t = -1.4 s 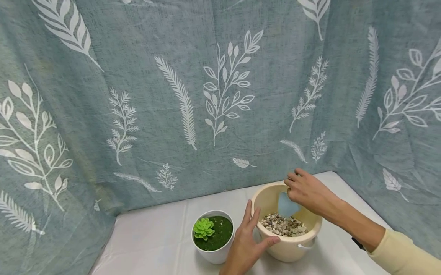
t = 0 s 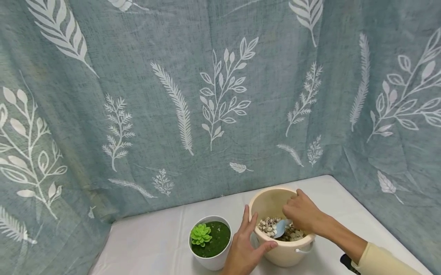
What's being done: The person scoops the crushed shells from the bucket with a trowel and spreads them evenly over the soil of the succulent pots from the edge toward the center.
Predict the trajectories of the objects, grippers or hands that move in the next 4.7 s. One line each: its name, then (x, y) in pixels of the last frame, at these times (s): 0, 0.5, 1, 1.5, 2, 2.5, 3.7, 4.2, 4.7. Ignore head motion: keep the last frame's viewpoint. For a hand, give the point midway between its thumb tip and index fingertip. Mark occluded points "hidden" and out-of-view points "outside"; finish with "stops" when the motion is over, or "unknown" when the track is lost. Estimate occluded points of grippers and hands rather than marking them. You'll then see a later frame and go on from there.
light blue plastic trowel: (282, 226) (280, 215) (288, 207) (279, 201) (238, 206) (226, 212) (219, 220) (227, 213) (254, 202)
left hand: (257, 222) (257, 222) (256, 223) (246, 225) (197, 231) (195, 238) stops
right hand: (283, 213) (283, 207) (291, 198) (282, 192) (242, 197) (234, 204) (223, 209) (234, 205) (265, 194)

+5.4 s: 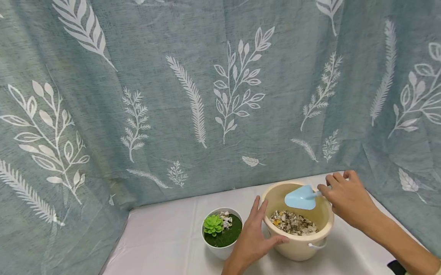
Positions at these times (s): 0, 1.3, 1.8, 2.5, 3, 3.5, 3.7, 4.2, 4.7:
light blue plastic trowel: (305, 197) (295, 220) (295, 209) (309, 200) (304, 196) (264, 200) (254, 204) (246, 209) (249, 208)
left hand: (266, 213) (270, 217) (270, 216) (268, 217) (261, 221) (213, 223) (206, 229) stops
right hand: (314, 191) (293, 210) (298, 201) (312, 193) (308, 188) (267, 191) (258, 196) (252, 199) (256, 199)

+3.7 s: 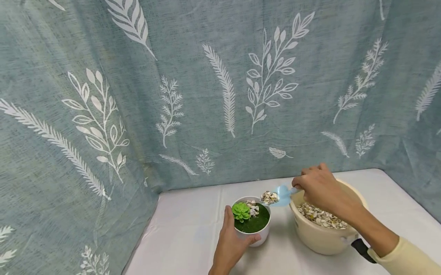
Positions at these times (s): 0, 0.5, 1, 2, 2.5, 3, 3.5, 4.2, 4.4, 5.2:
light blue plastic trowel: (283, 195) (275, 198) (278, 197) (343, 193) (342, 197) (330, 209) (322, 212) (327, 206) (332, 204) (341, 198)
right hand: (287, 186) (281, 190) (285, 189) (358, 188) (344, 188) (325, 190) (321, 200) (331, 195) (335, 196) (345, 189)

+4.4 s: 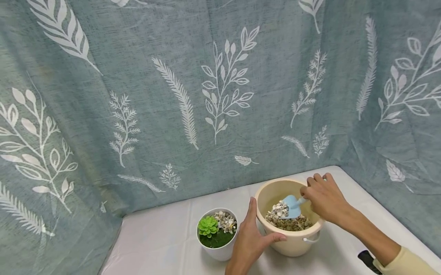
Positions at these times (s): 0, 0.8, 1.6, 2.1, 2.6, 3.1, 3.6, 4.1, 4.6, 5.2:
light blue plastic trowel: (293, 205) (299, 200) (250, 207) (236, 219) (236, 215) (237, 206) (259, 199) (292, 195) (296, 200) (294, 219)
left hand: (257, 211) (257, 212) (195, 229) (198, 232) (198, 233) (198, 233) (198, 233) (228, 216) (261, 213) (263, 213)
right hand: (295, 197) (302, 191) (253, 196) (238, 204) (238, 197) (237, 190) (268, 187) (301, 184) (293, 187) (287, 200)

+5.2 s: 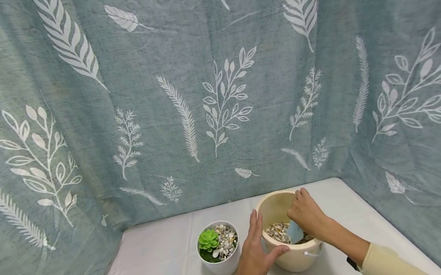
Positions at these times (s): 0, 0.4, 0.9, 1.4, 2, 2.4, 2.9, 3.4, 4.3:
light blue plastic trowel: (295, 230) (288, 231) (288, 222) (295, 218) (302, 211) (288, 211) (244, 229) (228, 243) (228, 246)
left hand: (264, 224) (263, 224) (263, 224) (263, 225) (261, 226) (238, 230) (200, 242) (199, 245) (199, 246)
right hand: (287, 211) (284, 217) (289, 213) (300, 214) (311, 207) (294, 205) (249, 218) (231, 234) (231, 234)

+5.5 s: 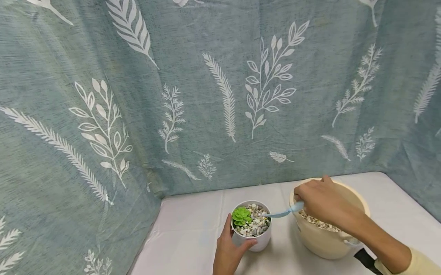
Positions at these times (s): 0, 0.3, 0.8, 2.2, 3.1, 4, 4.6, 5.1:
light blue plastic trowel: (287, 212) (301, 200) (346, 201) (324, 216) (331, 207) (313, 191) (285, 203) (281, 204)
left hand: (233, 222) (235, 217) (291, 207) (300, 214) (301, 215) (257, 208) (232, 217) (233, 220)
right hand: (292, 206) (313, 194) (349, 191) (321, 199) (336, 197) (318, 184) (292, 196) (287, 193)

